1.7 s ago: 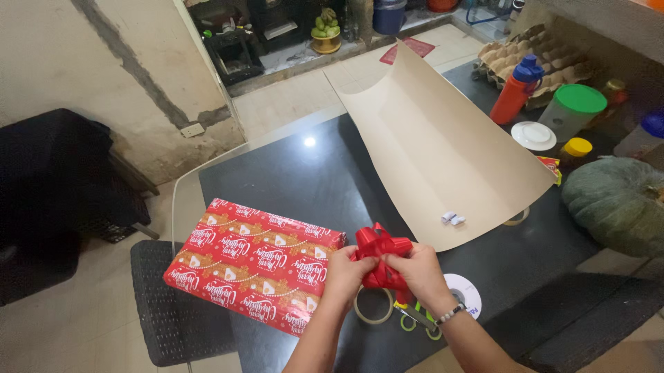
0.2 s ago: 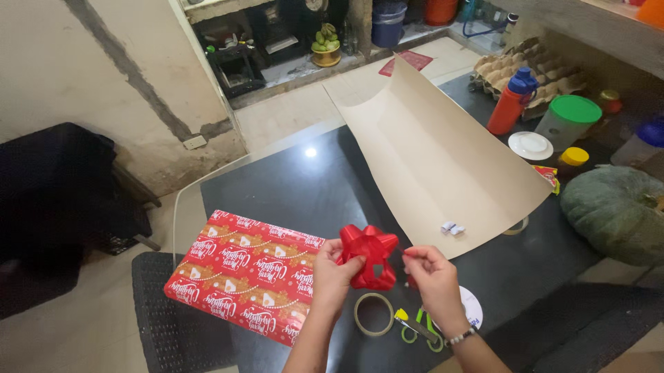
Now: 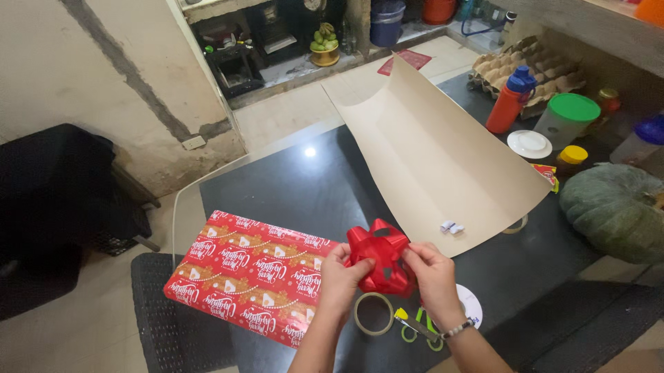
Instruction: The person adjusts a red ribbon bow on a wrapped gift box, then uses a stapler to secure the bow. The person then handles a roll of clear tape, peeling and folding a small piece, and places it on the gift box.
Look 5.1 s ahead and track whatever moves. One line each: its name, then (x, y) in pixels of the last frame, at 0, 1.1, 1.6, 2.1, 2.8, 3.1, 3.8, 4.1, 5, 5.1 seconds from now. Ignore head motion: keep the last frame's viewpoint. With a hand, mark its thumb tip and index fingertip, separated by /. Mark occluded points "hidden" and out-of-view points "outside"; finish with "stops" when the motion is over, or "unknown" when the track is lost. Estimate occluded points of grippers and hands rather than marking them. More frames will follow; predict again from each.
red ribbon bow: (379, 257) (389, 261) (386, 258) (383, 254) (379, 254) (383, 258) (381, 272) (391, 275) (415, 268) (420, 265)
small yellow and metal stapler: (416, 325) (416, 325) (416, 325) (416, 325) (416, 325) (416, 325) (415, 314) (436, 289) (444, 283) (441, 280)
left hand: (371, 260)/(366, 248) (379, 264)/(374, 259) (378, 260)/(372, 255) (380, 262)/(365, 250) (379, 262)/(361, 245) (378, 265)/(359, 248) (375, 275)/(356, 257) (379, 279)/(361, 261) (397, 274)/(387, 249) (402, 273)/(393, 247)
right hand: (406, 252)/(399, 248) (403, 247)/(390, 244) (405, 242)/(390, 240) (390, 259)/(396, 235) (389, 259)/(404, 232) (401, 263)/(411, 238) (420, 326)/(423, 318) (436, 302)/(430, 287) (440, 289)/(443, 278) (437, 288)/(442, 274)

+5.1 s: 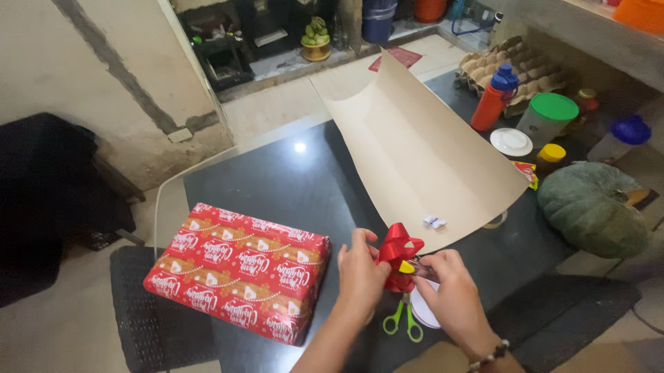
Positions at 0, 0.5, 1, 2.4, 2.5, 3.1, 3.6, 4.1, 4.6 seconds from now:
red ribbon bow: (398, 256) (402, 252) (397, 247) (393, 243) (397, 243) (416, 253) (417, 247) (409, 244) (408, 253)
small yellow and metal stapler: (418, 270) (416, 266) (410, 267) (423, 261) (422, 261) (437, 271) (440, 268) (424, 262) (416, 265)
left hand: (381, 264)/(373, 239) (385, 258)/(377, 233) (378, 253)/(372, 228) (378, 245)/(366, 223) (381, 247)/(370, 224) (397, 257)/(390, 231) (403, 254)/(393, 228) (392, 250)/(384, 227) (396, 254)/(384, 232)
right hand: (415, 278)/(420, 265) (413, 271)/(419, 255) (406, 274)/(414, 262) (420, 273)/(429, 260) (420, 272)/(429, 260) (430, 277)/(435, 261) (432, 272)/(435, 257) (418, 266)/(428, 247) (413, 269)/(409, 258)

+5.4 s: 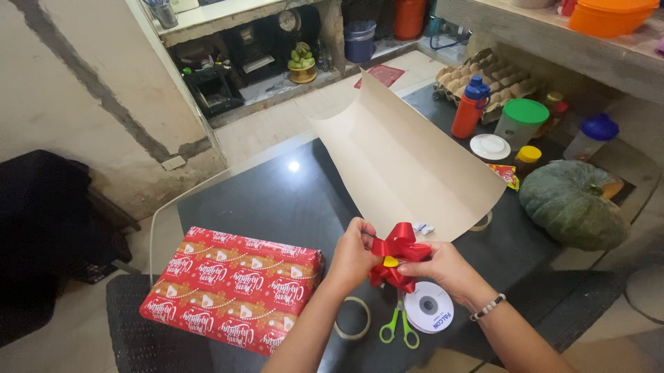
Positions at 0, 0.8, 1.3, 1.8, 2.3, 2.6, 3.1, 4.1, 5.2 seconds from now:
red ribbon bow: (397, 256) (393, 254) (391, 253) (392, 254) (395, 255) (398, 253) (398, 253) (356, 250) (447, 245)
small yellow and metal stapler: (399, 263) (394, 261) (393, 262) (394, 261) (397, 260) (399, 259) (429, 268) (470, 281) hidden
left hand: (382, 255)/(372, 234) (382, 251)/(368, 227) (379, 252)/(365, 230) (381, 255)/(367, 231) (381, 255)/(375, 228) (392, 263)/(381, 226) (396, 258)/(379, 233) (352, 247)/(351, 240) (447, 241)/(434, 229)
right hand: (403, 269)/(398, 257) (398, 268)/(394, 253) (398, 268)/(392, 254) (399, 268)/(394, 254) (401, 264)/(397, 254) (403, 263)/(398, 253) (401, 266)/(395, 258) (464, 287)/(474, 274) (460, 270)/(450, 260)

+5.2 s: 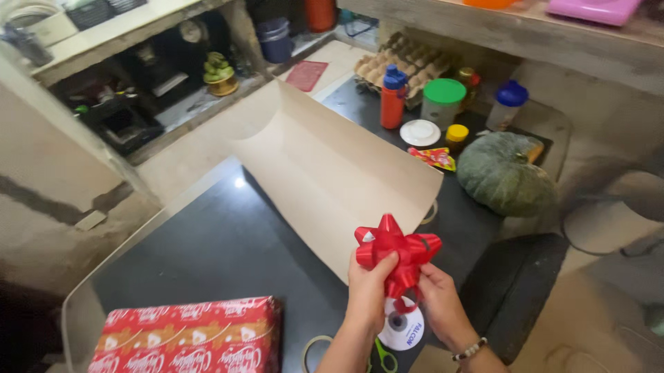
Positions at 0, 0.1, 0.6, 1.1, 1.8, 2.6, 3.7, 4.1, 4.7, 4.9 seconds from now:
red ribbon bow: (395, 252) (402, 247) (397, 274) (367, 276) (311, 296) (300, 288) (307, 305) (307, 330) (284, 343) (262, 351)
left hand: (392, 253)/(379, 240) (391, 255)/(377, 242) (370, 249)/(373, 244) (337, 268)/(335, 255) (304, 302)/(296, 255) (294, 295)/(286, 271) (296, 319)/(295, 292) (308, 331)/(298, 308) (283, 347)/(279, 330) (262, 353)/(262, 332)
right hand: (414, 272)/(403, 263) (420, 272)/(408, 263) (416, 293)/(405, 286) (392, 280)/(378, 274) (326, 280)/(318, 283) (348, 259)/(343, 256) (344, 278)/(339, 273) (341, 272)/(339, 268) (367, 252)/(363, 252) (360, 250)/(358, 252)

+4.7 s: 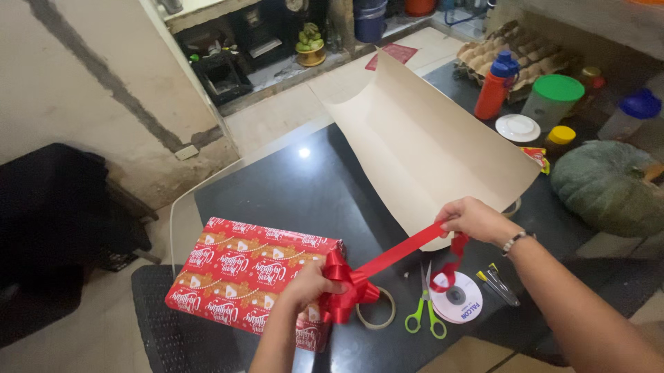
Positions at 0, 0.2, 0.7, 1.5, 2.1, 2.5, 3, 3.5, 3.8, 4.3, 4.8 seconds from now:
red ribbon bow: (345, 287) (322, 289) (286, 282) (250, 284) (214, 281) (216, 280) (212, 280) (274, 267) (334, 262) (387, 261) (392, 260)
roll of clear tape: (376, 308) (376, 308) (376, 308) (376, 308) (376, 308) (376, 308) (376, 308) (376, 308) (376, 308) (395, 326) (385, 317)
left hand: (344, 290)/(342, 276) (321, 292)/(323, 275) (288, 283)/(289, 273) (251, 284)/(259, 272) (218, 285)/(231, 271) (220, 285)/(231, 269) (229, 285)/(238, 269) (273, 273)/(280, 258) (337, 266)/(331, 242) (374, 260)/(363, 227) (388, 251)/(364, 225)
right hand: (443, 228)/(437, 227) (435, 225)/(432, 227) (387, 227)/(385, 210) (291, 281)/(283, 270) (292, 282)/(296, 277) (299, 281)/(303, 274) (222, 297)/(226, 291) (365, 299)/(368, 296) (401, 336)/(409, 329) (386, 354)/(401, 324) (380, 344)/(390, 293)

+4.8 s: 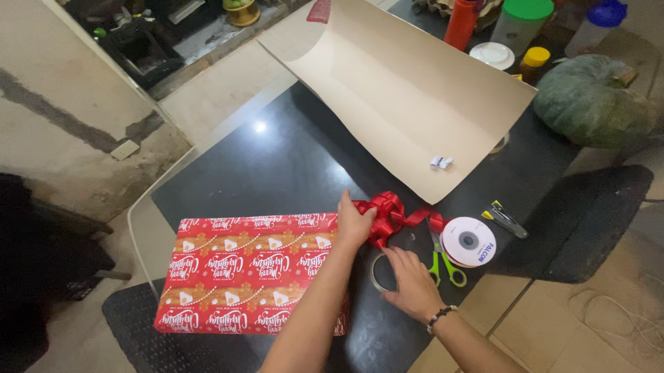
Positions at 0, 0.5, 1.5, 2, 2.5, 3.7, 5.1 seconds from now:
red ribbon bow: (381, 217) (363, 224) stops
roll of clear tape: (389, 273) (392, 269) (394, 288) (385, 294) (393, 313) (394, 317) (380, 320)
left hand: (374, 208)/(343, 189) (356, 257)/(359, 244) (377, 293)/(375, 280) (375, 294)/(381, 278) (386, 298)/(392, 298) (375, 309)/(390, 300) (368, 308)/(362, 287)
right hand: (387, 298)/(386, 248) (390, 296)/(402, 238) (396, 324)/(399, 245) (396, 313)/(396, 259) (402, 293)/(396, 290) (409, 285)/(402, 283) (404, 306)/(390, 304)

